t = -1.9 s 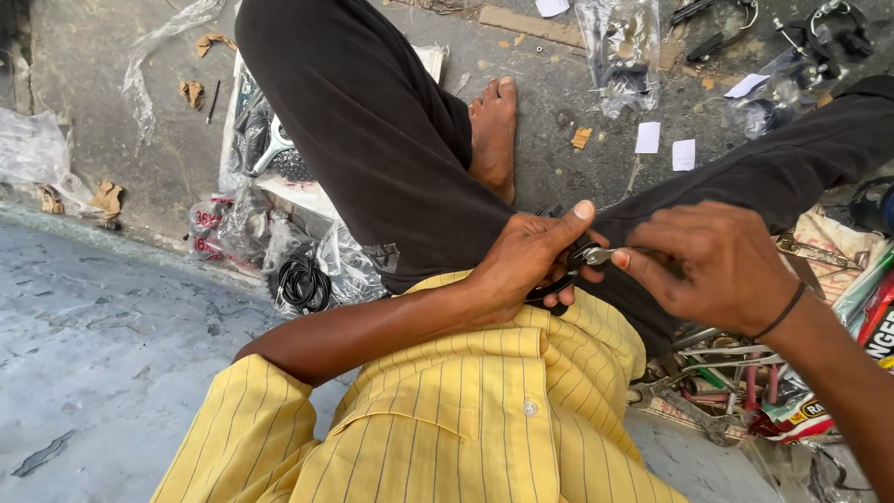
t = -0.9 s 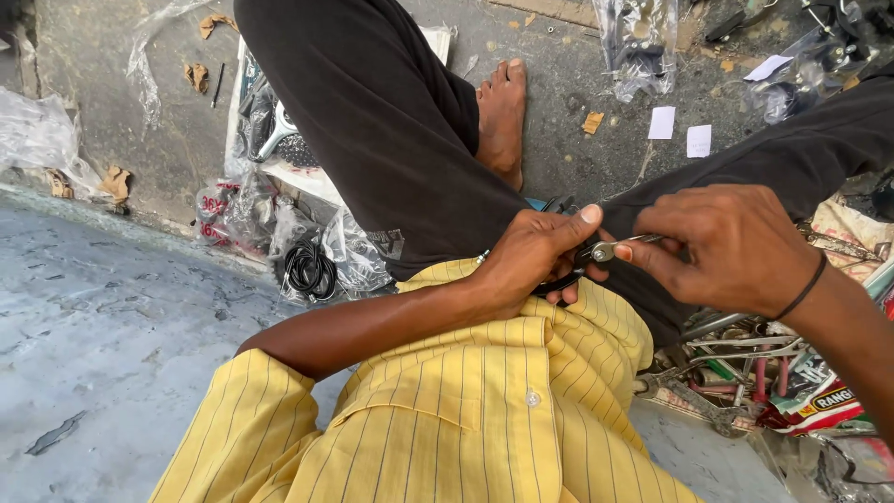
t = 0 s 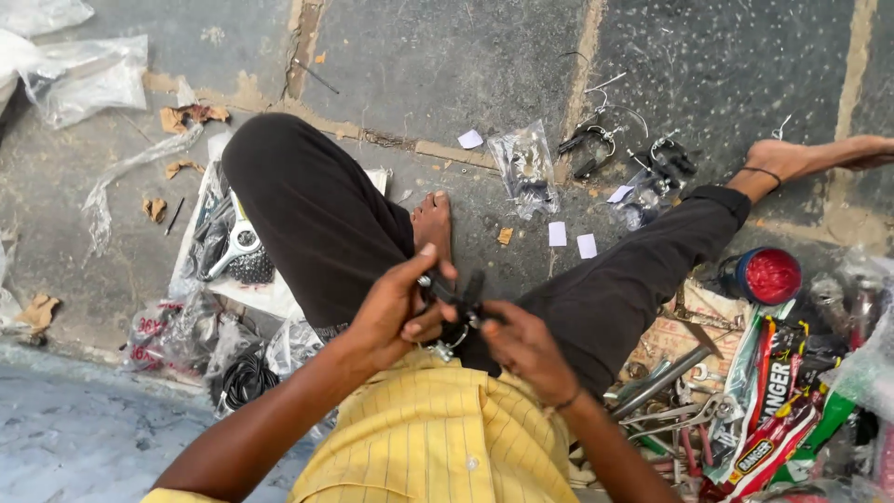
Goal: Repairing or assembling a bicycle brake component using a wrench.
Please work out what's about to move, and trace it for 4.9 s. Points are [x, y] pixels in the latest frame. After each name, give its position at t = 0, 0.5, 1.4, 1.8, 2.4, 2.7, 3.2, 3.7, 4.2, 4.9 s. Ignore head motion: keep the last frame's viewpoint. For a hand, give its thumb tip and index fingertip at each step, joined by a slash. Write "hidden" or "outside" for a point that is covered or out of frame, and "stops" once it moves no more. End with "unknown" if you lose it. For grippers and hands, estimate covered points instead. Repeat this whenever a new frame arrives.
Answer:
small silver open-end wrench: [489, 319] [470, 302] [484, 326] [469, 271] [474, 308] [478, 311] [503, 305] [505, 345] [507, 334] [516, 301]
black bicycle brake caliper: [453, 309] [432, 288] [459, 319] [459, 335] [456, 339] [461, 337] [473, 333] [470, 333] [481, 333] [467, 329]
left hand: [426, 247]/[448, 274] [434, 280]/[434, 265] [462, 287]/[469, 326] [479, 304]/[484, 338] [462, 273]/[476, 312] [467, 277]/[480, 316] [458, 273]/[482, 305] [472, 287]/[492, 309] [480, 290]/[504, 310] [461, 273]/[488, 309]
right hand: [487, 317]/[486, 298] [460, 308]/[455, 310] [493, 324]/[498, 328] [498, 319]/[516, 296] [477, 318]/[488, 310] [482, 323]/[486, 310] [492, 323]/[488, 299] [518, 343]/[505, 343] [509, 347]/[501, 339] [511, 322]/[511, 313]

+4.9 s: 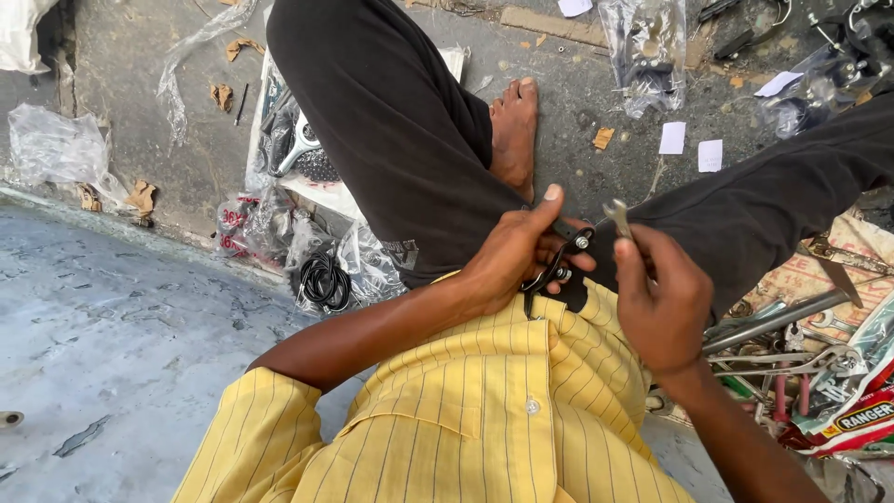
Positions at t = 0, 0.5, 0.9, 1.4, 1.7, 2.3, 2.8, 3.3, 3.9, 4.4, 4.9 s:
small silver open-end wrench: [624, 231] [614, 258] [609, 246] [610, 246] [613, 260] [609, 264] [639, 272] [606, 271] [627, 264] [621, 278] [627, 259]
black bicycle brake caliper: [556, 258] [551, 260] [563, 259] [572, 264] [573, 267] [579, 273] [576, 267] [583, 281] [585, 280] [583, 268] [582, 271]
left hand: [557, 191]/[584, 235] [555, 195]/[589, 238] [567, 200]/[593, 246] [580, 209]/[596, 258] [586, 214]/[597, 266] [596, 221]/[600, 272] [586, 206]/[599, 255] [608, 232]/[598, 287] [618, 238]/[600, 294] [602, 213]/[600, 267] [602, 218]/[600, 272]
right hand: [615, 256]/[615, 244] [631, 271]/[628, 254] [624, 255]/[617, 242] [638, 249]/[618, 231] [640, 273]/[631, 258] [626, 265]/[616, 246] [640, 274]/[634, 282] [620, 267]/[631, 244] [618, 288]/[641, 262] [627, 277]/[623, 290] [622, 273]/[651, 263]

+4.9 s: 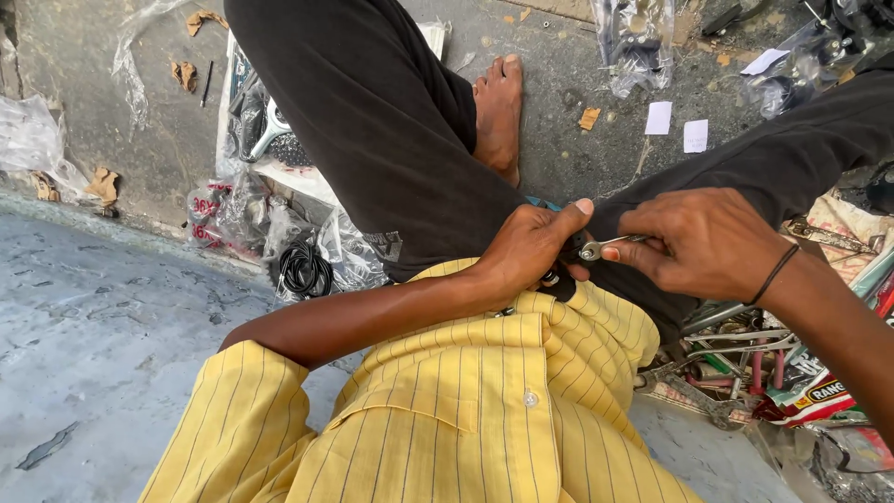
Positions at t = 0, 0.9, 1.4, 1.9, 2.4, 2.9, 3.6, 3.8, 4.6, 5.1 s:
small silver open-end wrench: [615, 243] [733, 69] [775, 7] [785, 9] [760, 198] [680, 248] [666, 264] [686, 280] [662, 273] [706, 222]
black bicycle brake caliper: [570, 257] [98, 70] hidden hidden hidden hidden hidden hidden hidden hidden
black bicycle brake caliper: [732, 14] [732, 14] outside outside [612, 152] [601, 199] [620, 222] [626, 239] [620, 197] [619, 222]
short thin piece of brake cable: hidden hidden hidden hidden [660, 141] [657, 170] [690, 220] [704, 249] [696, 196] [674, 223]
left hand: [590, 202]/[588, 257] outside [331, 177]/[319, 163] [659, 98]/outside [574, 193]/[655, 128] [614, 220]/[635, 180] [613, 211]/[639, 230] [621, 237]/[656, 237] [615, 202]/[649, 192] [618, 233]/[640, 220]

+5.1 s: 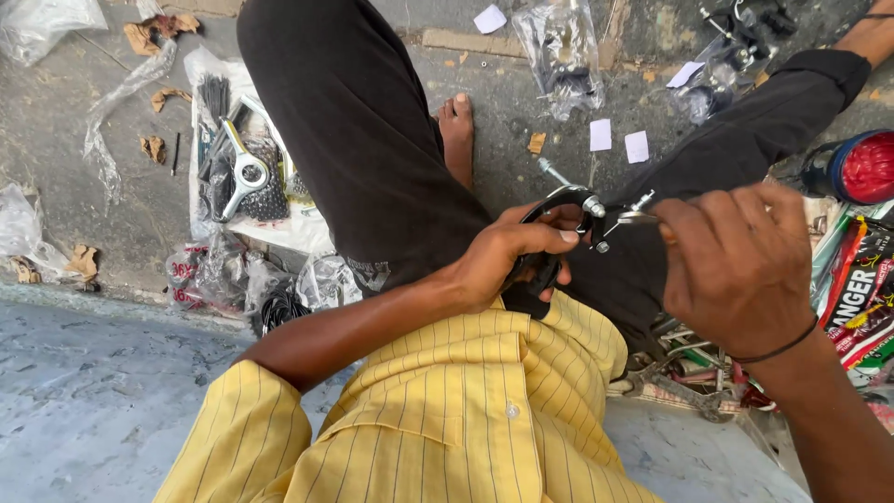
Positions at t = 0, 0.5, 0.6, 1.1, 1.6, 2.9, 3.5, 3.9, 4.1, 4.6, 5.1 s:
small silver open-end wrench: [645, 218] [624, 255] [653, 251] [693, 208] [884, 147] [667, 270] [658, 273] [670, 274] [682, 262] [666, 241] [704, 251]
black bicycle brake caliper: [566, 226] [567, 220] [564, 218] [582, 224] [562, 231] [581, 270] [587, 270] [593, 272] [589, 279] stops
short thin piece of brake cable: [619, 222] [624, 210] [621, 207] [690, 174] [778, 132] [585, 138] stops
left hand: [568, 237]/[588, 224] [569, 225]/[597, 213] [567, 226]/[594, 212] [576, 275]/[589, 223] [558, 283]/[565, 224] [568, 316]/[591, 230] [569, 314]/[596, 229] [568, 317]/[594, 231] [564, 321]/[587, 237] stops
right hand: [644, 253]/[654, 233] [611, 249]/[627, 237] [610, 245]/[625, 236] [624, 210]/[652, 177] [833, 156]/[829, 133] [647, 234]/[656, 217] [658, 246]/[666, 223] [651, 236]/[668, 217] [645, 234]/[657, 230] [644, 221]/[655, 247] [650, 225]/[664, 242]

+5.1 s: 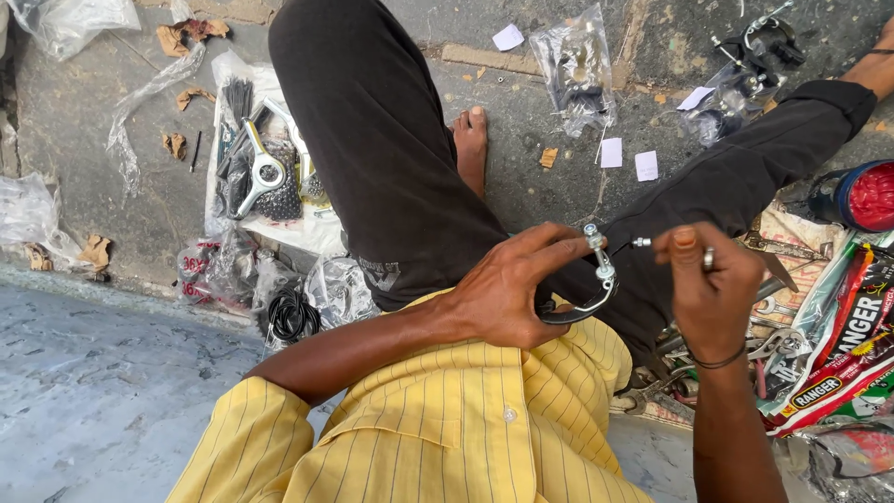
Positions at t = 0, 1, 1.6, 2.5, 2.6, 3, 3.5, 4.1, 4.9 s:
small silver open-end wrench: [708, 260] [686, 274] [713, 193] [677, 224] [678, 229] [679, 224] [661, 235] [667, 256] [640, 293]
black bicycle brake caliper: [592, 279] [600, 280] [580, 244] [594, 248] [597, 250] [594, 248] [599, 251] [588, 242] [589, 256]
left hand: [569, 325]/[589, 245] [575, 328]/[602, 246] [581, 295]/[601, 227] [591, 293]/[619, 233] [591, 296]/[621, 236] [591, 294]/[619, 235] [588, 299]/[622, 240] [591, 293]/[616, 215] [589, 303]/[616, 224]
right hand: [656, 234]/[669, 251] [650, 240]/[662, 245] [715, 219]/[716, 196] [656, 240]/[643, 230] [641, 250]/[633, 243] [667, 237]/[654, 224] [643, 238]/[641, 236] [638, 240]/[626, 256] [615, 258]/[623, 256]

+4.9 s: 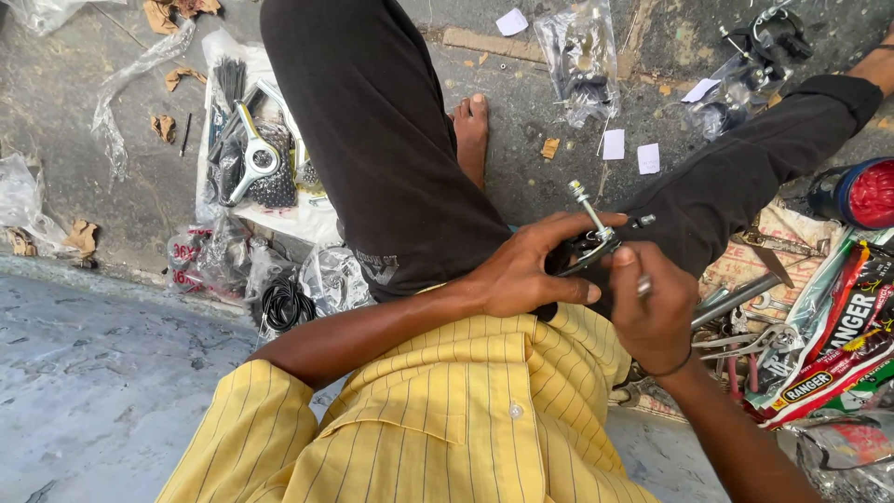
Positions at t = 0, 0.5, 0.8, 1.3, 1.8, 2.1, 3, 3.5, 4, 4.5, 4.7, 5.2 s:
small silver open-end wrench: [644, 286] [660, 267] [639, 248] [637, 268] [714, 248] [778, 232] [611, 244] [613, 246] [618, 246] [571, 269] [573, 264] [597, 238]
black bicycle brake caliper: [592, 249] [604, 239] [595, 225] [610, 255] [600, 249] [649, 275] [570, 203] [580, 206] [556, 235] [536, 266] [531, 263] [536, 257]
left hand: [592, 296]/[621, 215] [597, 293]/[629, 212] [595, 284]/[624, 208] [603, 301]/[635, 221] [595, 325]/[636, 200] [583, 238]/[615, 180] [604, 245]/[620, 198] [594, 238]/[617, 185] [573, 286]/[594, 233] [556, 293]/[573, 252] [549, 292]/[564, 245] [566, 286]/[561, 233]
right hand: [619, 250]/[627, 248] [636, 237]/[620, 266] [625, 252]/[638, 254] [644, 269]/[613, 283] [676, 231]/[632, 230] [707, 249]/[686, 235] [626, 251]/[618, 241] [611, 259]/[596, 248] [647, 258]/[636, 240] [576, 277]/[575, 254] [580, 269]/[580, 247] [579, 248]/[580, 246]

